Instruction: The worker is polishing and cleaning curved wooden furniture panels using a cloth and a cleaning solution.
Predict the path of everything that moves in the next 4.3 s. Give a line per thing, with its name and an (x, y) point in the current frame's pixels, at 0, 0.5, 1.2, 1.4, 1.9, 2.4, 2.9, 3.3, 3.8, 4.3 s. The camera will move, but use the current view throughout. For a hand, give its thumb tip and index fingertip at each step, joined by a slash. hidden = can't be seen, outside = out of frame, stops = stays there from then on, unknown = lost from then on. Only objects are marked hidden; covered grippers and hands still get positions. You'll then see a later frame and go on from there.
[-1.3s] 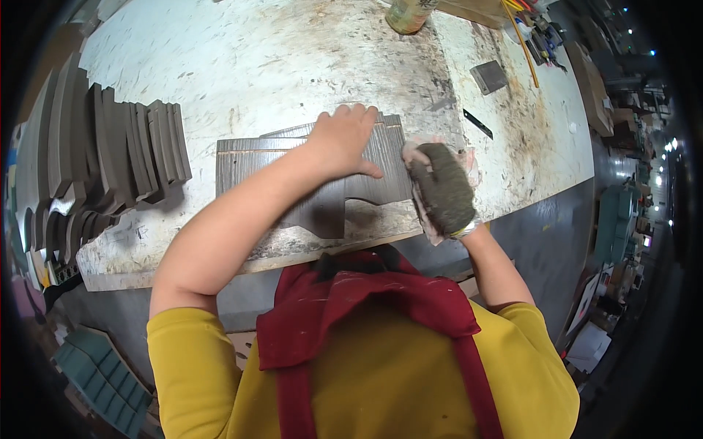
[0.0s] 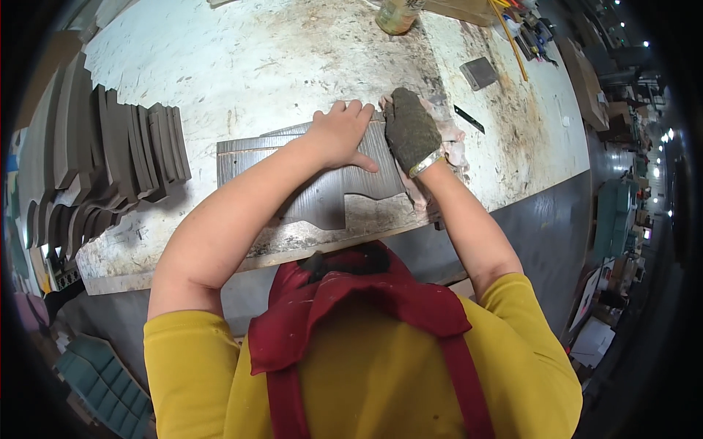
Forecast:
stained pinkish-white cloth: (431, 154) (428, 166) (417, 166) (421, 167) (378, 158) (401, 202) (381, 190) (356, 176) (366, 184) (318, 199)
grey arched wooden panel: (275, 176) (275, 176) (280, 168) (280, 170) (275, 167) (286, 161) (297, 162) (306, 156) (315, 145) (319, 142)
left hand: (371, 173)/(366, 109) (370, 167)/(366, 108) (335, 139)/(334, 116) (330, 131)/(330, 111) (317, 121)/(324, 91) (324, 113)/(324, 91) (319, 124)/(301, 121) (320, 117)/(305, 116) (325, 114)/(308, 117) (322, 108)/(303, 116)
right hand: (391, 115)/(394, 111) (407, 103)/(410, 101) (392, 107)/(394, 106) (392, 118)/(391, 114) (340, 172)/(335, 164) (376, 230)/(375, 218) (338, 209)/(337, 199) (299, 203)/(293, 185) (306, 202)/(303, 186) (271, 232)/(269, 224)

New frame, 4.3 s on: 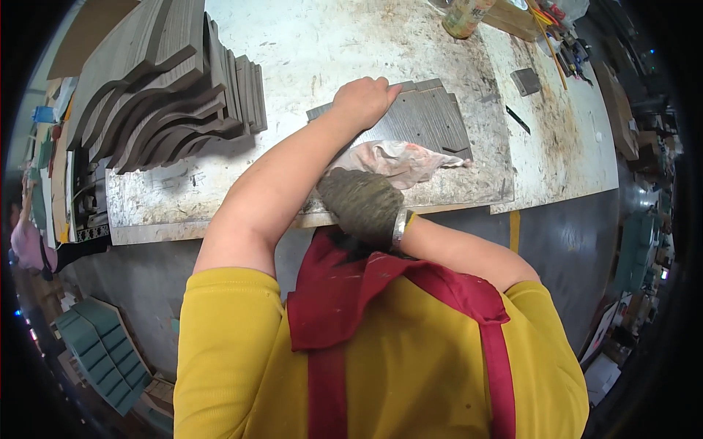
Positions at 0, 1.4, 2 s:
stained pinkish-white cloth: (393, 162) (414, 175) (422, 174)
grey arched wooden panel: (390, 121) (398, 107) (399, 111)
left hand: (399, 88)/(377, 95) (414, 67)/(392, 74) (425, 73)/(404, 67)
right hand: (344, 189)/(342, 181) (425, 173)/(424, 156) (432, 147)/(434, 137)

